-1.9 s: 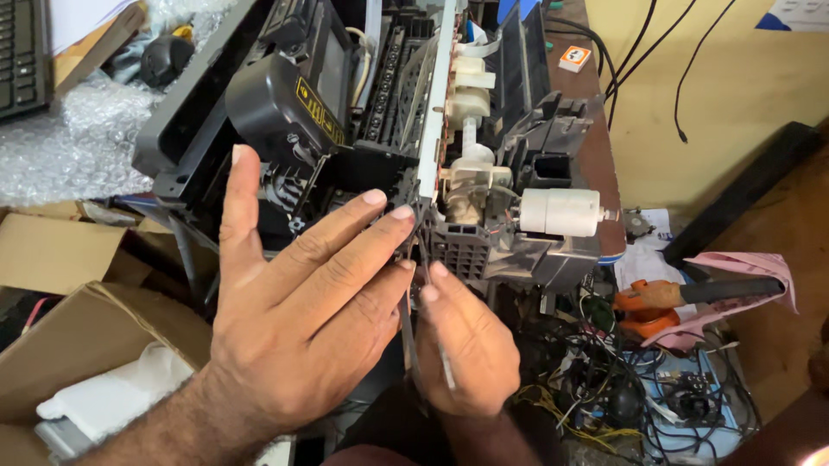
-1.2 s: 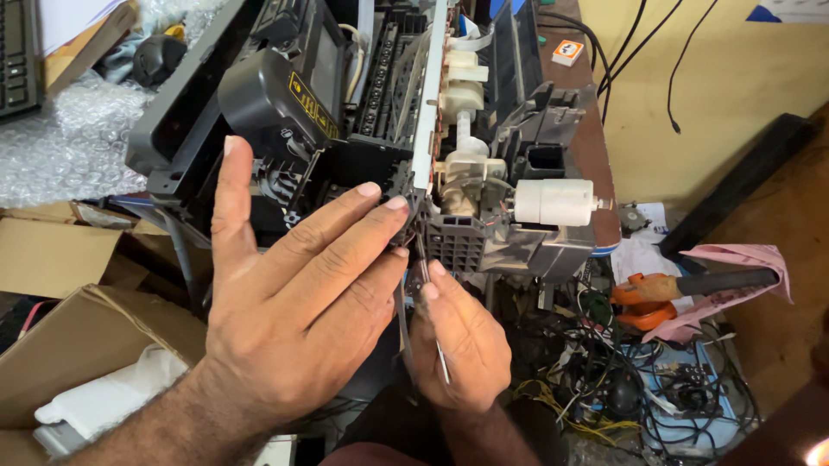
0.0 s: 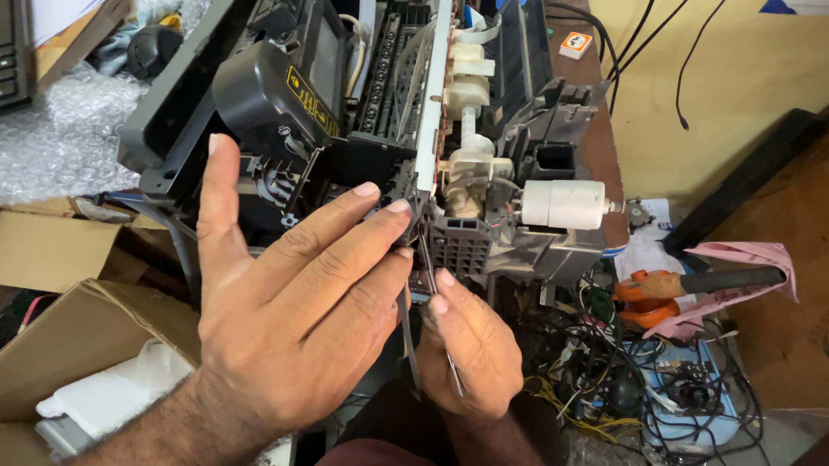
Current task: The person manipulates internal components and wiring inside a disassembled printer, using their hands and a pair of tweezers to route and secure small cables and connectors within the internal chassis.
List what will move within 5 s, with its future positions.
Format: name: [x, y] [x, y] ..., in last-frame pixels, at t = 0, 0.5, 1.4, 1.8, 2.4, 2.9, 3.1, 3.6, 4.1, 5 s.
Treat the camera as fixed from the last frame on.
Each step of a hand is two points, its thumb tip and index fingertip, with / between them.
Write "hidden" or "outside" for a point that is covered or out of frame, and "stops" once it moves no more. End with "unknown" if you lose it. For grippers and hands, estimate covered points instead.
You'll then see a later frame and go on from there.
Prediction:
metal tweezers: [440, 313] [450, 317] [449, 309] [466, 310] [476, 304] [479, 302] [481, 299] [485, 282] [488, 278] [468, 327]
thin black drive belt: [408, 330] [406, 326] [413, 318] [411, 325] [397, 331] [386, 336] [384, 339] [402, 332] [396, 323] [403, 329]
left hand: [405, 269]/[396, 249] [405, 269]/[396, 247] [407, 255]/[398, 248] [405, 255]/[396, 247] [402, 269]/[398, 256] [402, 264]/[399, 251] [404, 260]/[400, 249] [391, 256]/[386, 253] [395, 262]/[387, 252] [400, 271]/[391, 257]
right hand: [431, 299]/[443, 297] [444, 305]/[451, 296] [438, 289]/[450, 282] [459, 293]/[461, 294] [469, 288]/[467, 282] [468, 282]/[465, 270] [467, 272]/[465, 262] [488, 265]/[461, 253] [478, 271]/[472, 261] [461, 305]/[467, 309]

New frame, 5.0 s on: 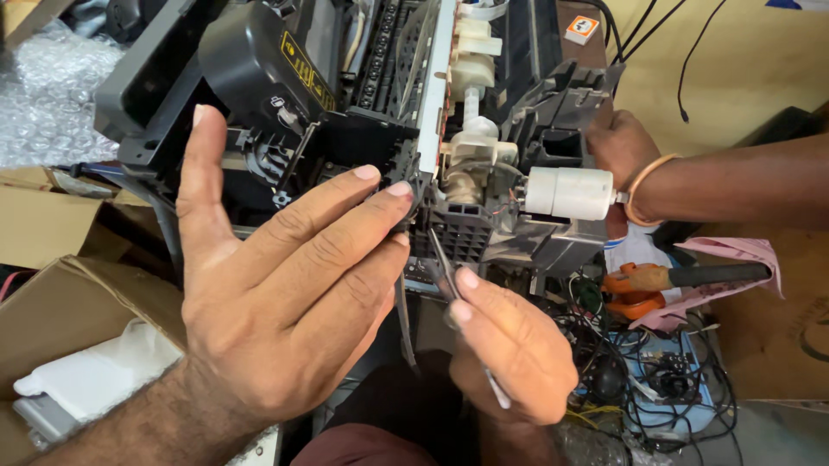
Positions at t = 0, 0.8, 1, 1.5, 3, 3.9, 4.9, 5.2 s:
metal tweezers: [466, 318] [436, 306] [440, 307] [460, 307] [454, 313] [452, 313] [434, 312] [438, 313]
thin black drive belt: [404, 321] [396, 327] [396, 325] [397, 335] [401, 332] [396, 328] [385, 339] [376, 356]
left hand: [401, 261]/[393, 245] [401, 256]/[389, 250] [397, 266]/[385, 255] [401, 258]/[392, 251] [407, 260]/[391, 248] [393, 260]/[385, 251] [394, 267]/[386, 255] [383, 271]/[388, 259]
right hand: [460, 297]/[466, 300] [434, 283]/[432, 281] [441, 282]/[437, 281] [452, 274]/[454, 281] [447, 287]/[454, 291] [443, 278]/[456, 286] [427, 291]/[435, 297] [428, 288]/[436, 293]

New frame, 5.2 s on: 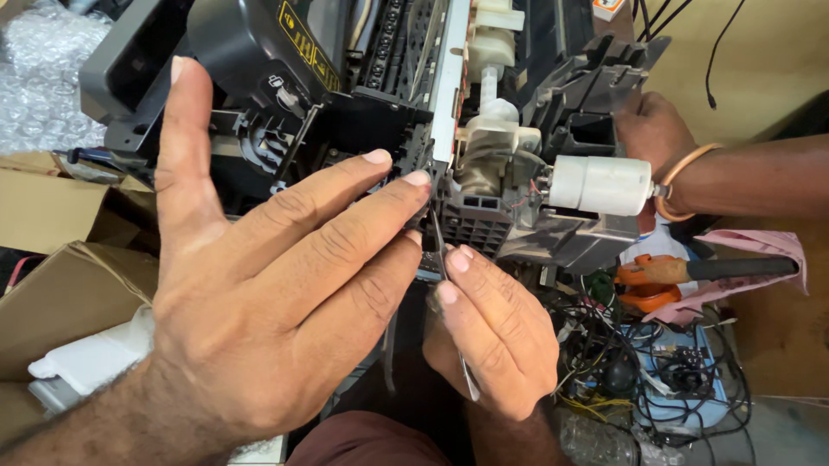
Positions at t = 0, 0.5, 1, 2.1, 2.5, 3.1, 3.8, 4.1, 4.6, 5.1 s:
metal tweezers: [453, 304] [457, 303] [455, 309] [465, 332] [459, 328] [451, 320] [424, 295] [422, 293] [439, 304] [426, 294]
thin black drive belt: [390, 349] [363, 392] hidden [419, 397] [449, 338] [438, 338] [428, 323] [426, 322] [434, 330] [424, 327]
left hand: [398, 258]/[403, 246] [407, 251]/[403, 237] [416, 248]/[403, 244] [435, 244]/[426, 228] [430, 230]/[403, 241] [441, 244]/[423, 225] [411, 243]/[414, 219] [397, 251]/[412, 221] [402, 266]/[417, 230] [396, 267]/[402, 238]
right hand: [443, 277]/[453, 283] [451, 280]/[458, 286] [445, 277]/[457, 275] [426, 280]/[461, 266] [436, 275]/[460, 271] [432, 272]/[455, 272] [409, 275]/[431, 271] [410, 277]/[431, 267] [414, 284]/[447, 287] [406, 292]/[429, 289]

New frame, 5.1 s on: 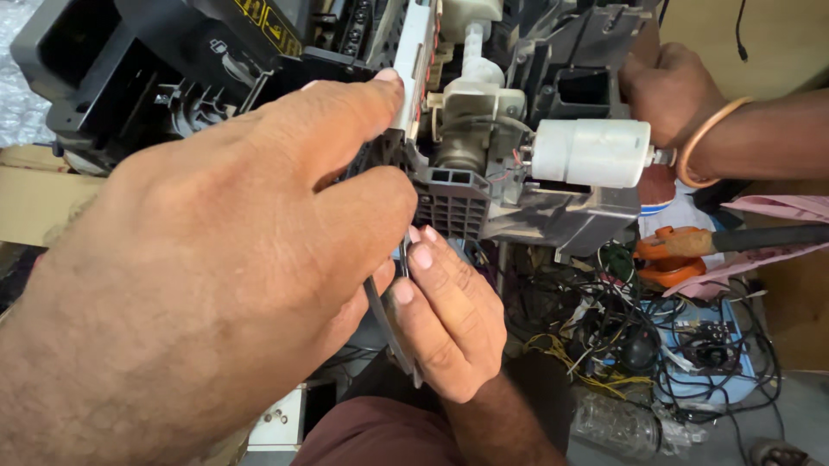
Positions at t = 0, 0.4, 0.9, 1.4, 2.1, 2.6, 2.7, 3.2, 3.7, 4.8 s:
metal tweezers: [404, 285] [404, 286] [399, 292] [401, 304] [441, 298] [420, 297] [419, 298] [446, 284] [417, 283] [431, 283]
thin black drive belt: [386, 324] [388, 328] [384, 330] [395, 338] [404, 343] [403, 339] [400, 340] [401, 340] [384, 337] [385, 337]
left hand: [358, 257]/[358, 225] [359, 288]/[360, 233] [357, 261]/[354, 227] [371, 260]/[358, 223] [364, 264]/[366, 220] [375, 279]/[369, 234] [372, 271]/[369, 223] [361, 262]/[363, 206] [360, 259]/[357, 212] [361, 269]/[372, 206]
right hand: [385, 282]/[406, 280] [386, 274]/[407, 279] [386, 267]/[401, 268] [391, 262]/[411, 259] [422, 258]/[435, 257] [404, 265]/[423, 257] [404, 257]/[419, 252] [428, 247]/[438, 240] [411, 264]/[419, 268] [427, 254]/[429, 244]

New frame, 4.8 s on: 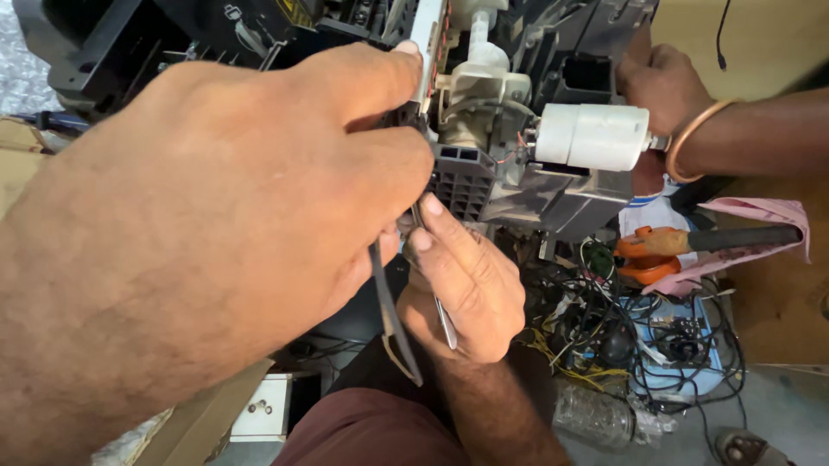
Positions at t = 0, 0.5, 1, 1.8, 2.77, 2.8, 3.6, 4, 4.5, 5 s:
metal tweezers: [430, 265] [423, 267] [417, 270] [432, 276] [419, 277] [418, 276] [420, 284] [414, 324] [414, 330] [490, 377]
thin black drive belt: [389, 311] [392, 300] [398, 292] [398, 300] [394, 302] [393, 302] [389, 316] [381, 345] [344, 357] [362, 349]
left hand: [366, 246]/[378, 183] [371, 220]/[372, 170] [378, 224]/[380, 169] [376, 242]/[381, 178] [366, 230]/[363, 181] [367, 231]/[364, 183] [348, 234]/[363, 183] [343, 241]/[349, 201] [335, 235]/[338, 197] [323, 240]/[322, 201]
right hand: [425, 238]/[430, 226] [414, 249]/[423, 229] [396, 263]/[421, 247] [417, 247]/[433, 248] [392, 267]/[417, 258] [391, 268]/[417, 259] [399, 271]/[419, 264] [381, 283]/[406, 271] [378, 257]/[403, 253] [455, 336]/[471, 314]

